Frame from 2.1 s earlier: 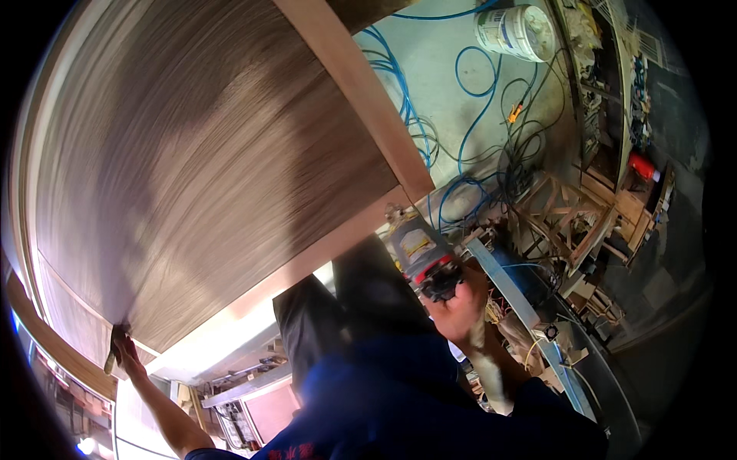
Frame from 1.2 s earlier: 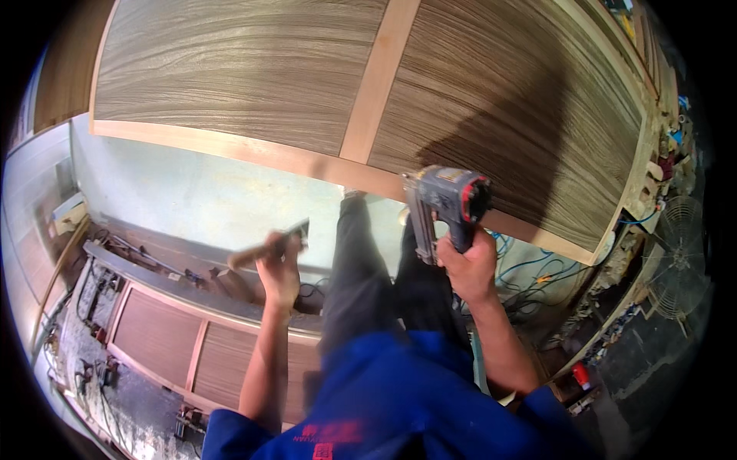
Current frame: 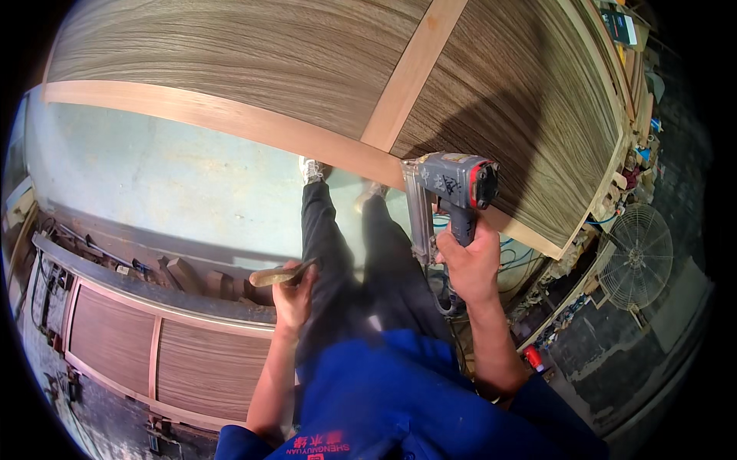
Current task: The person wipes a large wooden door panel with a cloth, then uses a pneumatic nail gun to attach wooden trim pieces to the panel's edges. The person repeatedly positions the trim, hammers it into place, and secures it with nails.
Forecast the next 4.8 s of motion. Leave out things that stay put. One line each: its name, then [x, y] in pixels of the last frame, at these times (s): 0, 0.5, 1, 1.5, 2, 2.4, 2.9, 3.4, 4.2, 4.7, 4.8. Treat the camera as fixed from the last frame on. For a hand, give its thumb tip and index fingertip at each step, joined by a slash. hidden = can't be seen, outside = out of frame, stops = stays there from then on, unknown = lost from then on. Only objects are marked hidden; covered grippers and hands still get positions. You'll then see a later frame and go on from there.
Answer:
grey and red pneumatic nail gun: [451, 193] [459, 201] [526, 271] [538, 255] [539, 252] [541, 254] [552, 248] [506, 60] [502, 73] stops
wooden-handled scraper: [284, 275] [279, 270] [489, 195] [502, 200] [511, 197] [514, 203] [485, 201] [360, 20] [347, 29] [344, 18] [344, 8]
left hand: [312, 268]/[312, 269] [308, 266]/[307, 265] [483, 198]/[484, 199] [492, 204]/[490, 201] [497, 206]/[494, 200] [501, 208]/[495, 204] [485, 238]/[481, 232] [331, 63]/[315, 63] unknown
right hand: [441, 232]/[441, 216] [445, 241]/[445, 226] [502, 293]/[506, 281] [517, 275]/[517, 264] [518, 271]/[517, 259] [519, 274]/[521, 259] [532, 269]/[532, 258] [480, 110]/[508, 84] [421, 72]/[443, 54] [333, 50]/[351, 44] [320, 41]/[335, 42]

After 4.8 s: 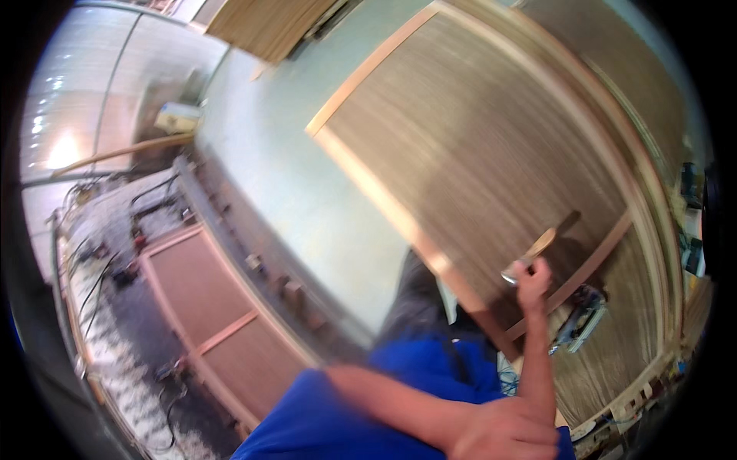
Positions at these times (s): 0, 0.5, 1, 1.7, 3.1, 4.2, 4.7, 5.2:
wooden-handled scraper: [531, 253] [397, 185] [383, 179] [391, 177] [600, 266] [478, 326] [481, 328] [630, 219]
left hand: outside [333, 167]/[323, 170] [353, 151]/[348, 155] [354, 156]/[349, 157] [487, 151]/[497, 127] [573, 130]/[582, 109] [566, 131]/[577, 112] [569, 164]/[579, 143]
right hand: [512, 265]/[517, 269] [387, 184]/[392, 187] [375, 183]/[376, 182] [380, 185]/[383, 185] [592, 270]/[594, 269] [480, 319]/[483, 323] [483, 320]/[491, 321] [625, 219]/[627, 212]

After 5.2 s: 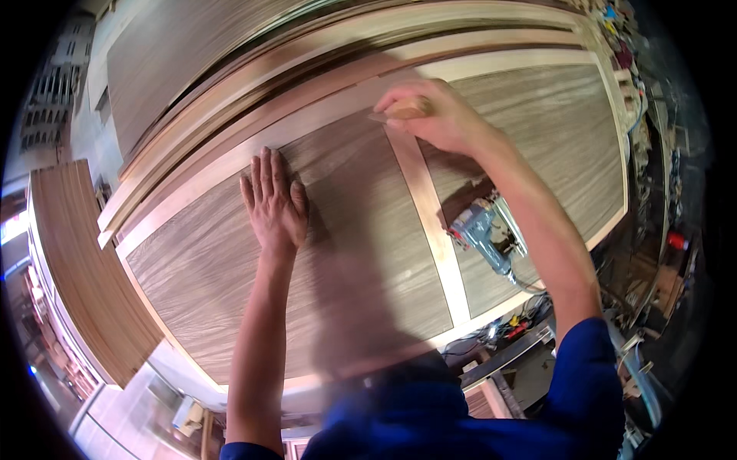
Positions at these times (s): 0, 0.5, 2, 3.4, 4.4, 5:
wooden-handled scraper: [402, 112] [357, 85] [179, 282] [291, 259] [433, 267] [422, 269]
left hand: [296, 181]/[274, 151] [296, 183]/[273, 154] [180, 307]/[174, 301] [173, 295]/[152, 287] [237, 206]/[217, 178] [233, 208]/[217, 179]
right hand: [398, 123]/[390, 112] [362, 100]/[357, 94] [178, 285]/[177, 275] [282, 256]/[281, 252] [432, 259]/[431, 241] [416, 266]/[428, 256]

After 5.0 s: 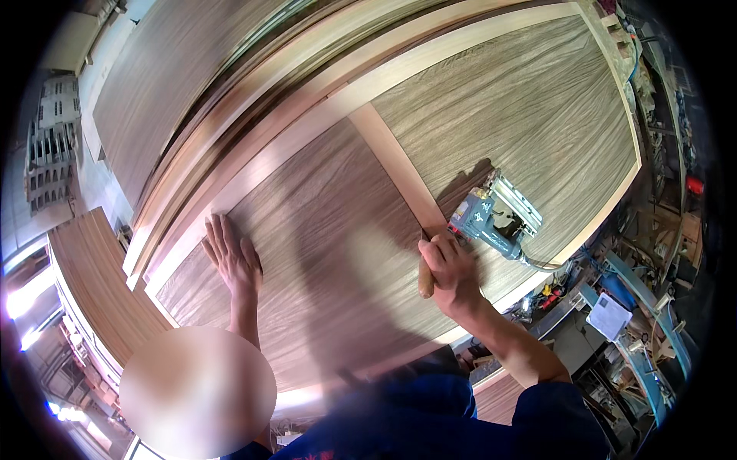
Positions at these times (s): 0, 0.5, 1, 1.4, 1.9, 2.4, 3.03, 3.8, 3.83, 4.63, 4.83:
wooden-handled scraper: [426, 271] [423, 272] [420, 282] [229, 350] [203, 352] [208, 362] [267, 387] [278, 408] [278, 409] [272, 412] [272, 410]
left hand: [242, 239]/[221, 216] [244, 237]/[223, 215] [255, 272]/[232, 249] [211, 327]/[191, 324] [215, 331]/[207, 325] [215, 330]/[208, 324] [196, 320]/[198, 314] [211, 330]/[217, 324] stops
right hand: [420, 268]/[429, 258] [423, 268]/[428, 258] [423, 271]/[415, 263] [251, 346]/[249, 343] [226, 351]/[222, 347] [230, 359]/[228, 360] [281, 381]/[281, 377] [286, 395]/[285, 397] [286, 395]/[285, 396] [278, 401]/[286, 396] [284, 398]/[285, 396]

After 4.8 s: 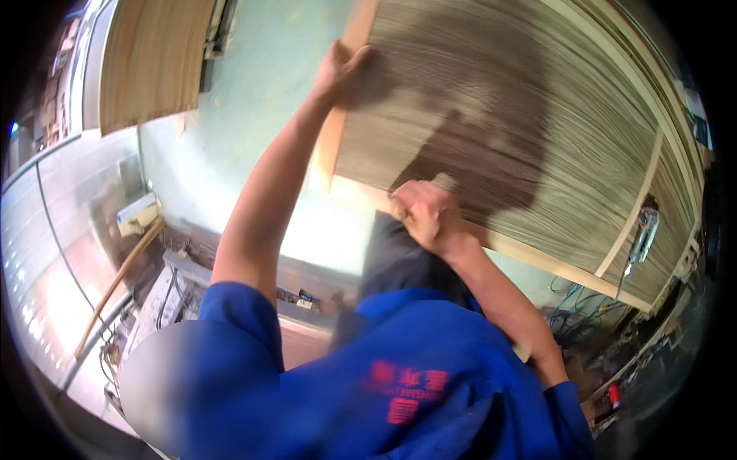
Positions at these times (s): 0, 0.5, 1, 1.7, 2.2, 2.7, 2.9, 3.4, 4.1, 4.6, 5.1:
grey and red pneumatic nail gun: [645, 233] [647, 221] [633, 196] outside outside outside outside [528, 242] [566, 331] [648, 228] [664, 137]
wooden-handled scraper: [401, 205] [524, 146] [524, 146] [524, 146] [524, 146] [524, 146] [524, 146] [541, 136] [589, 211] [614, 123] [609, 128]
left hand: [368, 51]/[344, 54] [333, 61]/[329, 65] [357, 73]/[340, 63] [375, 88]/[350, 64] [374, 86]/[350, 60] [374, 87]/[348, 60] [371, 90]/[348, 67] [511, 159]/[518, 133] [573, 207]/[573, 199] [604, 137]/[601, 132] [604, 145]/[604, 144]
right hand: [400, 203]/[401, 202] [619, 197]/[626, 197] [632, 205]/[632, 199] outside outside outside [436, 10]/[438, 9] [514, 269]/[522, 264] [549, 342]/[553, 340] [641, 241]/[643, 234] [660, 149]/[656, 143]

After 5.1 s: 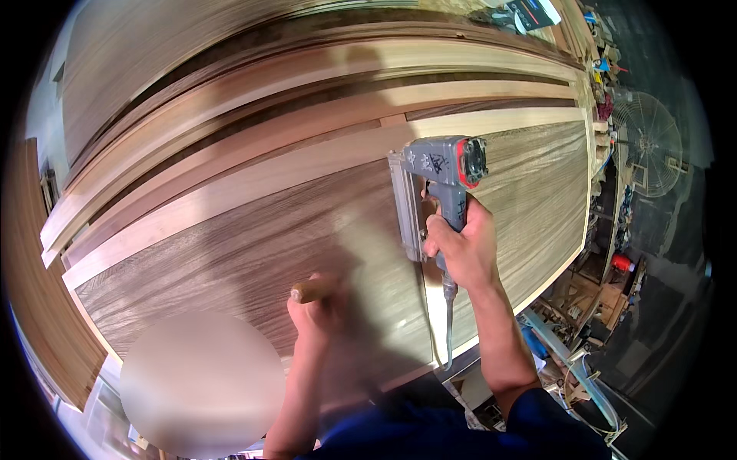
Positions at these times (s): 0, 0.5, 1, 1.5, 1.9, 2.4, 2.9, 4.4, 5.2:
grey and red pneumatic nail gun: [439, 182] [440, 186] [456, 201] [458, 210] [471, 234] [499, 328] [453, 374] [203, 419] [267, 436]
wooden-handled scraper: [311, 291] [316, 292] [315, 292] [315, 290] [318, 290] [276, 376] [196, 436] [153, 415] [154, 407]
left hand: [339, 282]/[334, 286] [347, 285]/[341, 281] [345, 285]/[340, 286] [344, 282]/[340, 284] [340, 278]/[334, 283] [266, 356]/[251, 345] [193, 414]/[182, 412] [168, 395]/[162, 385] [171, 384]/[164, 375]
right hand: [432, 219]/[427, 204] [431, 224]/[429, 206] [447, 237]/[445, 219] [447, 246]/[448, 231] [458, 274]/[462, 256] [487, 352]/[489, 343] [444, 391]/[446, 379] [219, 433]/[216, 426] [278, 448]/[280, 446]

